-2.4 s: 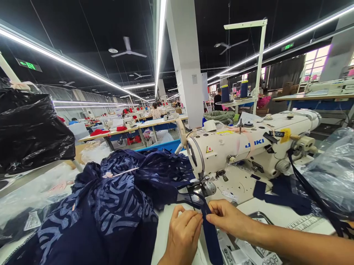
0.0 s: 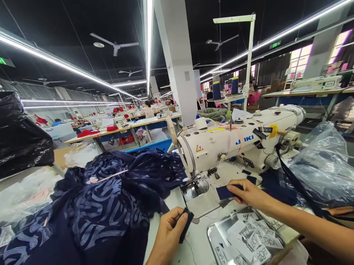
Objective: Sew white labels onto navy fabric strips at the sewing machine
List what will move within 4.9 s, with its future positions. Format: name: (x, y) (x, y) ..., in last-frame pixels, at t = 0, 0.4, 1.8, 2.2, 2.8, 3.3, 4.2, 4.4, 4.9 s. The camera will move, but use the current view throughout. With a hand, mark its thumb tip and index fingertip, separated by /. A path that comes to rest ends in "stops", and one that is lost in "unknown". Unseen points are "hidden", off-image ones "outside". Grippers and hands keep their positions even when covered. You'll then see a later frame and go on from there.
navy garment strap: (185, 222) (171, 215) (177, 226) (185, 219) (197, 211) (199, 201) (189, 202) (193, 204) (194, 206)
short navy fabric strip: (227, 191) (212, 212) (236, 175) (238, 165) (238, 165) hidden hidden hidden hidden
white printed label: hidden hidden hidden hidden (227, 203) (232, 173) (246, 173) stops
white printed label: hidden hidden hidden hidden hidden hidden hidden (203, 231) (198, 213)
left hand: (191, 216)/(192, 230) (199, 222)/(199, 217) (169, 220)/(180, 215) unknown
right hand: (223, 185)/(234, 194) (210, 208)/(223, 219) (236, 176)/(235, 174) (221, 188)/(214, 189) (220, 192)/(223, 192) (231, 170)/(234, 171) (207, 263)/(207, 261) (208, 218)/(213, 217) (199, 201)/(202, 201)

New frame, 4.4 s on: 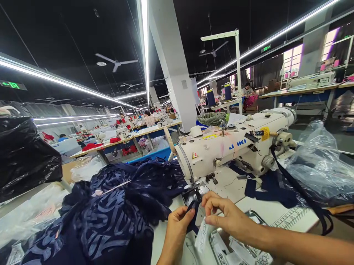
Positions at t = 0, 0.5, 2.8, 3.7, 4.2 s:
navy garment strap: (193, 211) (194, 212) (208, 205) (205, 208) (206, 204)
white printed label: (202, 236) (198, 219) hidden hidden hidden
left hand: (196, 210)/(194, 218) (201, 213)/(199, 222) (206, 206)/(206, 216) (201, 210)/(204, 221) (202, 207)/(205, 212)
right hand: (206, 223)/(211, 222) (199, 207)/(202, 207) (231, 166)/(228, 167) (211, 198)/(211, 200) (210, 199)/(212, 203)

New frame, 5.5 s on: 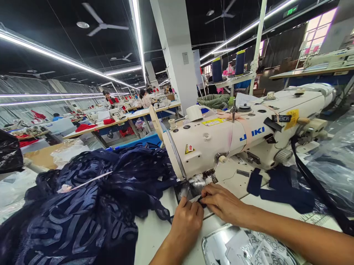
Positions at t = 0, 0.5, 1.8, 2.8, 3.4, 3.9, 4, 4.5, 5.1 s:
navy garment strap: (201, 202) (200, 199) (192, 197) (190, 192) (189, 191) (190, 191) (190, 191) (186, 194) (191, 193)
white printed label: hidden hidden (199, 208) (200, 201) (200, 198) (199, 196) (199, 197) (187, 187) (192, 187)
left hand: (196, 207)/(199, 214) (193, 222)/(200, 206) (195, 214)/(198, 199) (191, 205)/(197, 192) (191, 200)/(196, 192) (190, 200)/(195, 192) (187, 201)/(194, 194) (176, 199)/(183, 189) (187, 196)/(191, 198)
right hand: (207, 204)/(202, 208) (209, 200)/(201, 205) (208, 198)/(199, 198) (207, 190)/(196, 192) (209, 187)/(195, 189) (207, 187)/(194, 187) (206, 187)/(195, 186) (203, 201)/(195, 196) (204, 195)/(195, 195)

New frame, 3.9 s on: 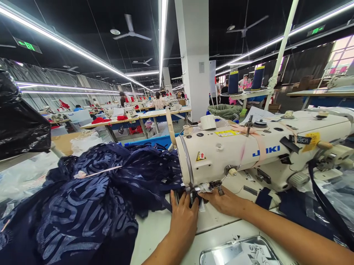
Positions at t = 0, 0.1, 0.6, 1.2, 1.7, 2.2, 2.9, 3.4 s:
white printed label: (202, 205) (201, 205) (191, 194) (195, 194) (198, 190) stops
left hand: (191, 207)/(197, 200) (189, 208)/(196, 202) (178, 204)/(186, 195) (190, 203)/(193, 205) (191, 207)/(198, 206) (180, 217)/(197, 206) (180, 212)/(196, 201) (182, 203)/(186, 195)
right hand: (211, 197)/(197, 195) (210, 197)/(198, 194) (205, 211)/(197, 205) (207, 205)/(197, 203) (209, 205)/(201, 206) (209, 208)/(201, 206) (205, 209)/(197, 200) (204, 202)/(201, 193)

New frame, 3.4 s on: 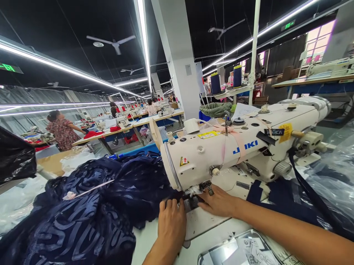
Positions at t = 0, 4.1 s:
left hand: (179, 209)/(183, 201) (161, 219)/(168, 216)
right hand: (200, 205)/(197, 196) (137, 194)/(142, 184)

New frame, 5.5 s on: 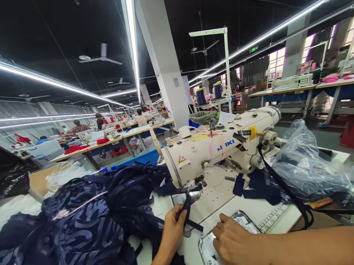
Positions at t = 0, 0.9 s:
right hand: (225, 252)/(222, 251) (189, 206)/(192, 210)

